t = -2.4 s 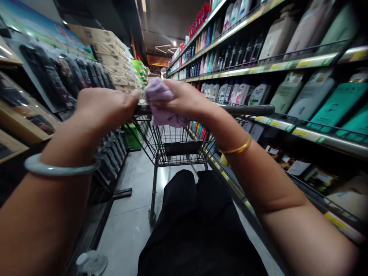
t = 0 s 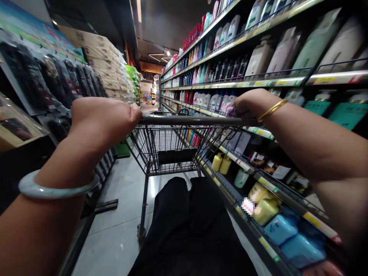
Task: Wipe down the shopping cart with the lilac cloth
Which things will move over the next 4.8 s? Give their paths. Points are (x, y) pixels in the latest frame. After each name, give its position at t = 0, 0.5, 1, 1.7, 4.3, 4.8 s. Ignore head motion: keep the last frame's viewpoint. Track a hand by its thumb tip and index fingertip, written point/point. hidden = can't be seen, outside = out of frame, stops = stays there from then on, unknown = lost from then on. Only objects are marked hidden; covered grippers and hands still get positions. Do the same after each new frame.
lilac cloth: hidden (263, 117) (161, 141) (144, 142) (187, 135) (200, 135)
black wire shopping cart: (173, 147) (172, 147) (179, 142) (175, 142) hidden hidden

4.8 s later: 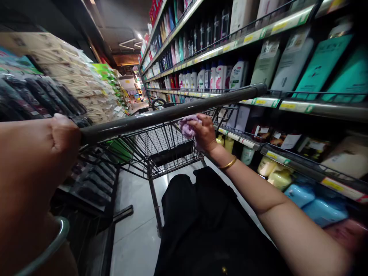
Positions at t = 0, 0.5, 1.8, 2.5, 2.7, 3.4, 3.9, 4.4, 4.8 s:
lilac cloth: (189, 126) (192, 125) (205, 134) (251, 107) (232, 92) (207, 119) (211, 81) (181, 99) (176, 107)
black wire shopping cart: hidden (172, 141) (179, 135) (160, 139) (156, 139) (155, 144) (149, 157) (145, 161) (142, 161)
right hand: (191, 127)/(187, 123) (195, 128)/(190, 125) (208, 133)/(203, 128) (239, 107)/(249, 93) (225, 94)/(235, 77) (176, 103)/(171, 85) (202, 58)/(204, 63) (182, 105)/(170, 73) (171, 126)/(161, 96)

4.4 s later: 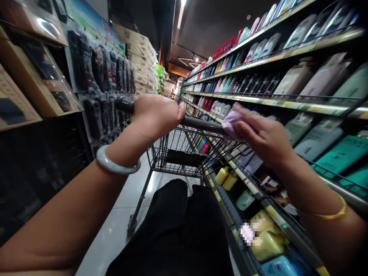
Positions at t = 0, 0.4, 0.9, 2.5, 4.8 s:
lilac cloth: (233, 123) (224, 125) (216, 123) (217, 110) (235, 149)
black wire shopping cart: (181, 149) (179, 148) (180, 144) (193, 136) (215, 137)
left hand: (183, 104)/(170, 114) (180, 103)/(171, 112) (179, 102)/(169, 110) (205, 116)/(201, 117) (263, 128)/(243, 137)
right hand: (233, 127)/(234, 105) (212, 135)/(217, 114) (205, 131)/(212, 110) (211, 110)/(212, 110) (233, 145)/(238, 143)

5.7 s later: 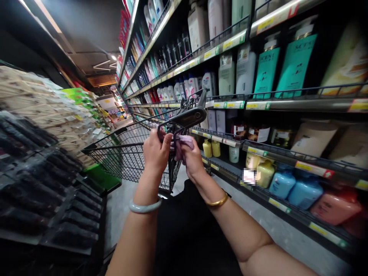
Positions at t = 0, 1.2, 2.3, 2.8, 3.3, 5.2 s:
lilac cloth: (183, 144) (182, 152) (179, 147) (183, 144) (179, 142) hidden
black wire shopping cart: (141, 153) (141, 156) (146, 150) (147, 144) (148, 145) (147, 149)
left hand: (171, 133)/(164, 136) (164, 130)/(165, 135) (162, 132)/(164, 135) (162, 133)/(164, 135) (162, 134)/(164, 135) (166, 132)/(168, 132)
right hand: (180, 143)/(182, 137) (177, 153)/(181, 146) (179, 132)/(176, 128) (182, 130)/(184, 129) (179, 139)/(181, 136) unknown

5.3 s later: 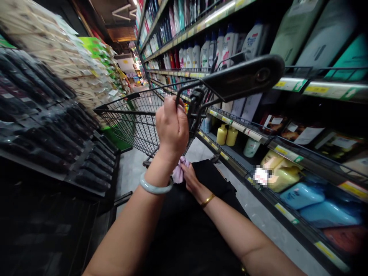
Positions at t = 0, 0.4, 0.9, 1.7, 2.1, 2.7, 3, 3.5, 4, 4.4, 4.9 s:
lilac cloth: (179, 170) (187, 173) (203, 169) (174, 124) (188, 139) (203, 143) (190, 145) (165, 138) (169, 118) (170, 115) (170, 110)
black wire shopping cart: (151, 121) (137, 128) (129, 136) (133, 126) (135, 132) (134, 136) (131, 134) (139, 127) (125, 125) (124, 122) (122, 131)
left hand: (181, 103)/(185, 104) (188, 108)/(189, 100) (224, 208)/(209, 159) (184, 127)/(178, 114) (192, 141)/(188, 128) (201, 143)/(205, 139) (191, 147)/(190, 139) (171, 139)/(168, 133) (175, 126)/(176, 108) (177, 118)/(176, 108) (177, 114)/(174, 105)

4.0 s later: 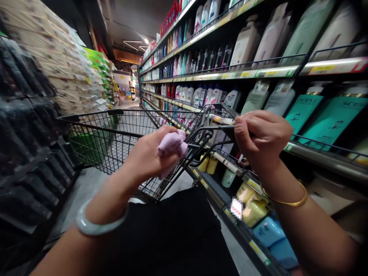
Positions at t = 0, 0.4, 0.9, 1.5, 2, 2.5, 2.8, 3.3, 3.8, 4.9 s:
lilac cloth: (173, 146) (171, 142) (171, 137) (165, 140) (174, 147) (170, 154) (159, 165) (155, 170) (155, 169) (175, 148)
black wire shopping cart: (132, 146) (130, 142) (117, 148) (111, 152) (121, 148) (122, 155) (121, 154) (118, 153) (124, 153) (138, 140)
left hand: (177, 153)/(180, 138) (178, 146)/(177, 137) (177, 142)/(175, 133) (170, 142)/(167, 132) (178, 152)/(175, 144) (172, 157)/(170, 150) (164, 166)/(160, 160) (158, 173)/(156, 167) (158, 171)/(155, 164) (176, 149)/(176, 144)
right hand: (236, 118)/(234, 133) (233, 114)/(233, 130) (221, 112)/(220, 119) (178, 128)/(187, 134) (179, 123)/(181, 131) (171, 134)/(173, 139) (172, 136)/(175, 140) (172, 137)/(176, 140) (177, 135)/(181, 140) (184, 126)/(183, 124)

